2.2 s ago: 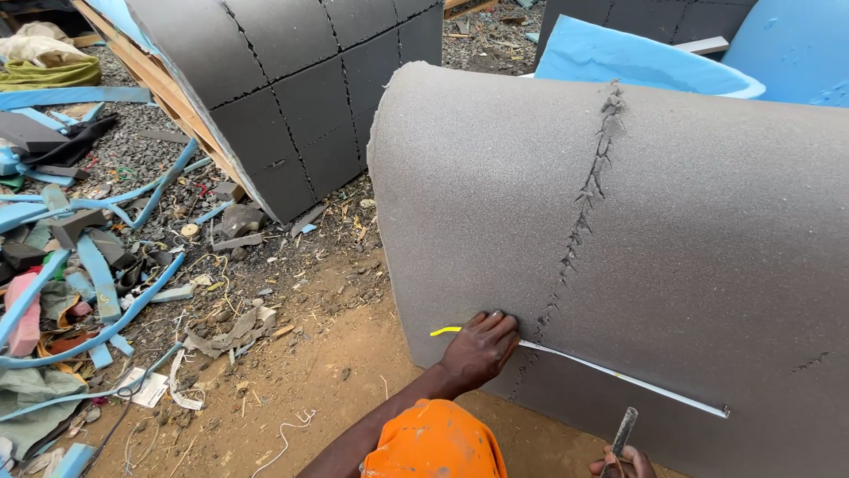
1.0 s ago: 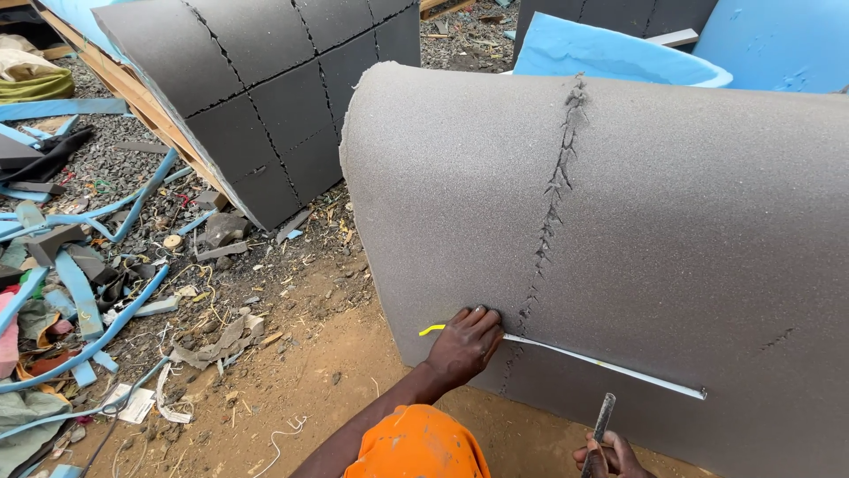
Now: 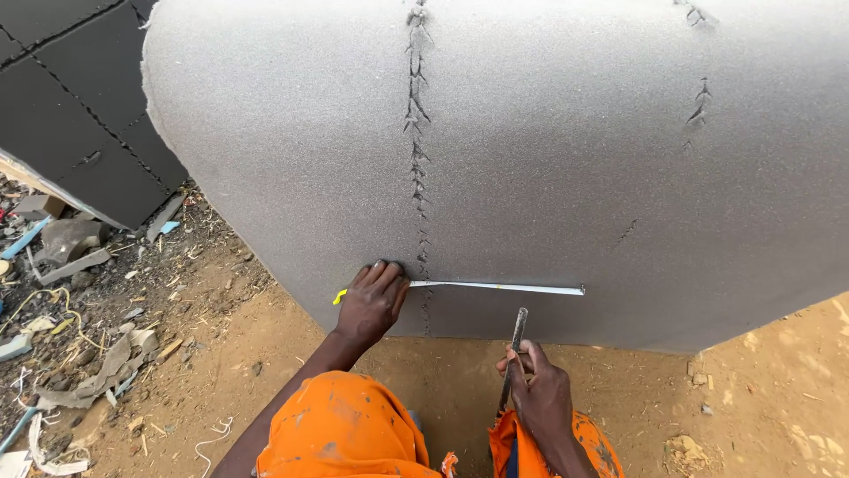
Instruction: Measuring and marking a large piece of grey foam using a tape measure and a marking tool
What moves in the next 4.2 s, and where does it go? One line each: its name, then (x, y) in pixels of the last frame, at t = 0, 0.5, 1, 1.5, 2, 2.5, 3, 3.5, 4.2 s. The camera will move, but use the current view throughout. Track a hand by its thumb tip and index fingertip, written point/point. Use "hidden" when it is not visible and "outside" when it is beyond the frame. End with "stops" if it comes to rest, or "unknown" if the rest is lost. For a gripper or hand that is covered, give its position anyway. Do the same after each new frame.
tape measure with yellow strap: (480, 285) (470, 284) (469, 285) (468, 284) (465, 283) (459, 322) (466, 371) (507, 355) (509, 356)
thin metal marking blade: (512, 356) (587, 328) (571, 315) (567, 316) (566, 310) (586, 388) (602, 383) (440, 317) (438, 338)
left hand: (410, 281)/(404, 282) (402, 280)/(396, 285) (400, 284)/(396, 281) (400, 282)/(397, 281) (395, 285)/(393, 284) (390, 318)/(393, 311) (405, 363)/(403, 361) (417, 345)/(409, 344) (418, 350)/(415, 345)
right hand: (510, 356)/(507, 352) (584, 336)/(587, 330) (571, 323)/(573, 317) (565, 327)/(569, 325) (566, 320)/(570, 313) (580, 402)/(578, 398) (602, 379)/(589, 367) (431, 331)/(435, 327) (444, 353)/(446, 359)

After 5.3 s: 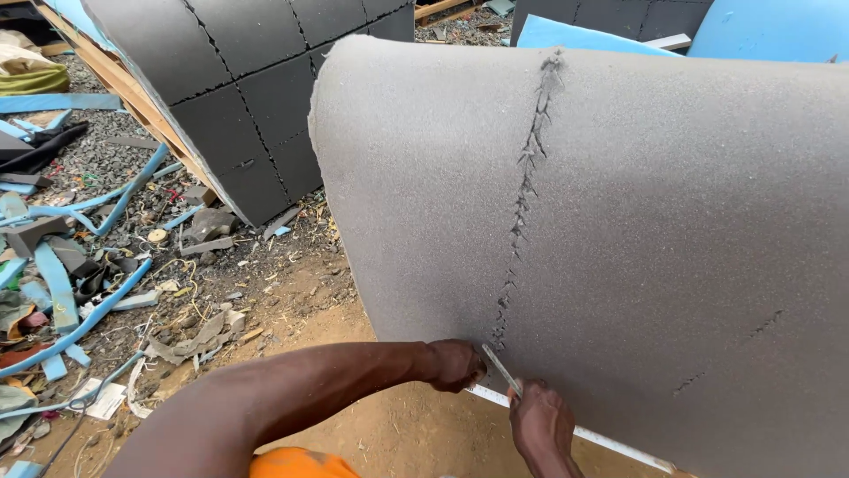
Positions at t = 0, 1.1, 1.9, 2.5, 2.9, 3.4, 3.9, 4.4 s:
tape measure with yellow strap: (581, 432) (517, 409) (516, 401) (518, 403) (523, 394) (529, 388) (533, 390) (541, 395)
thin metal marking blade: (508, 377) (500, 426) (505, 419) (501, 416) (497, 418) (535, 409) (579, 440) (566, 432)
left hand: (474, 380)/(466, 386) (440, 386)/(448, 387) (436, 381)/(441, 386) (442, 378)/(444, 384) (448, 375)/(447, 382) (459, 365)/(467, 366) (459, 368)/(464, 367) (459, 371)/(461, 375)
right hand: (519, 395)/(509, 409) (498, 460)/(504, 465) (491, 449)/(501, 442) (488, 445)/(496, 439) (485, 445)/(491, 438) (542, 445)/(538, 430) (555, 470)/(574, 468) (544, 473)/(557, 454)

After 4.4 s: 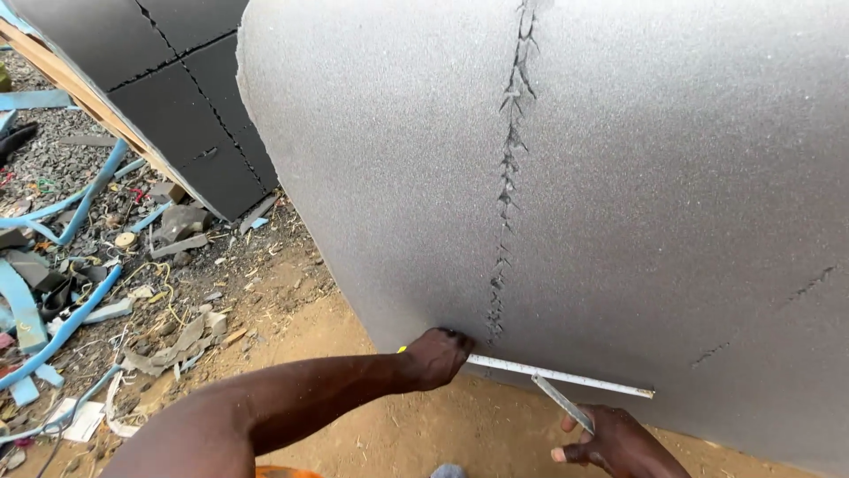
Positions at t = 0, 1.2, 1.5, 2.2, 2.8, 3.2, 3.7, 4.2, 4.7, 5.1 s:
thin metal marking blade: (573, 410) (624, 476) outside (646, 459) (642, 433) (643, 420) (635, 435) (640, 439) (640, 461) (622, 441)
left hand: (456, 356)/(459, 360) (457, 346)/(463, 346) (455, 344)/(462, 348) (474, 340)/(464, 350) (456, 343)/(458, 349) (461, 349)/(460, 351) (460, 351)/(461, 351) (455, 347)/(466, 346) stops
right hand: (553, 456)/(565, 434) outside outside (641, 465)/(627, 462) (636, 443)/(638, 444) (634, 447)/(650, 437) (634, 457)/(645, 446) (639, 469)/(641, 463) outside (628, 454)/(618, 456)

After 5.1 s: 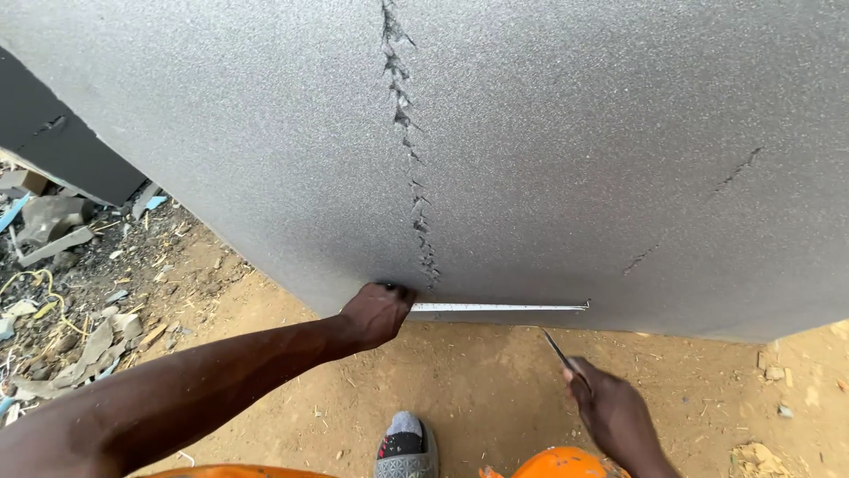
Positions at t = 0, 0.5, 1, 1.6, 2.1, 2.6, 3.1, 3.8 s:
tape measure with yellow strap: (484, 307) (483, 327) (465, 339) (475, 330) (478, 333) (484, 331) (479, 332) (474, 327)
thin metal marking blade: (565, 361) (425, 357) (486, 410) (478, 414) (480, 419) (431, 402) (497, 339) hidden
left hand: (392, 307)/(400, 310) (398, 329)/(400, 333) (399, 328)/(396, 331) (406, 331)/(405, 334) (414, 336)/(409, 338) (408, 334)/(402, 345) (410, 328)/(418, 332) (414, 327)/(398, 335)
right hand: (571, 373)/(562, 375) (439, 372)/(451, 377) (445, 408)/(445, 419) (429, 419)/(431, 419) (426, 418)/(438, 421) (452, 407)/(441, 409) (506, 350)/(516, 372) (587, 382)/(574, 359)

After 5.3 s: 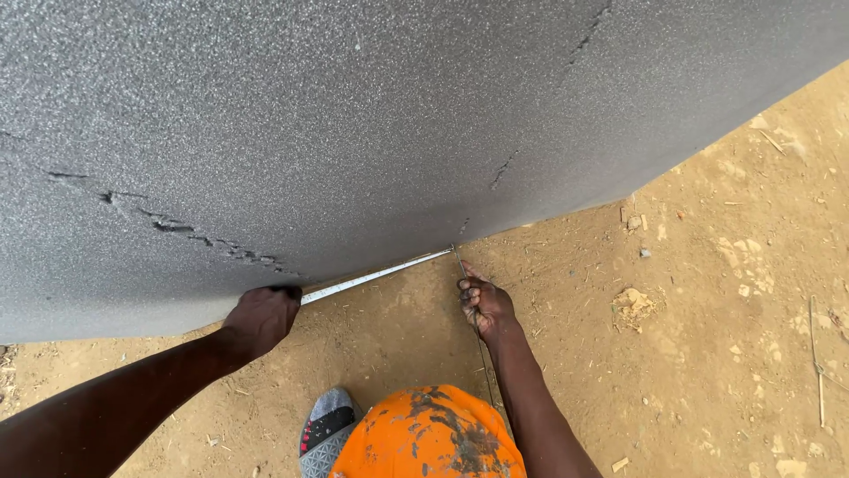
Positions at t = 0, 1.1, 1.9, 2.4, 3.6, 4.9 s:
tape measure with yellow strap: (363, 279) (374, 306) (637, 129) (711, 40) outside (690, 5)
thin metal marking blade: (475, 319) (555, 243) (601, 379) (631, 408) (602, 390) (599, 336)
left hand: (290, 309)/(283, 323) (280, 325)/(278, 321) (343, 194)/(329, 278) (405, 100)/(429, 140) (390, 60)/(412, 110) (414, 78)/(436, 120)
right hand: (467, 279)/(460, 263) (541, 255)/(524, 246) (617, 408)/(606, 415) (649, 438)/(636, 453) (614, 414)/(597, 423) (605, 355)/(589, 363)

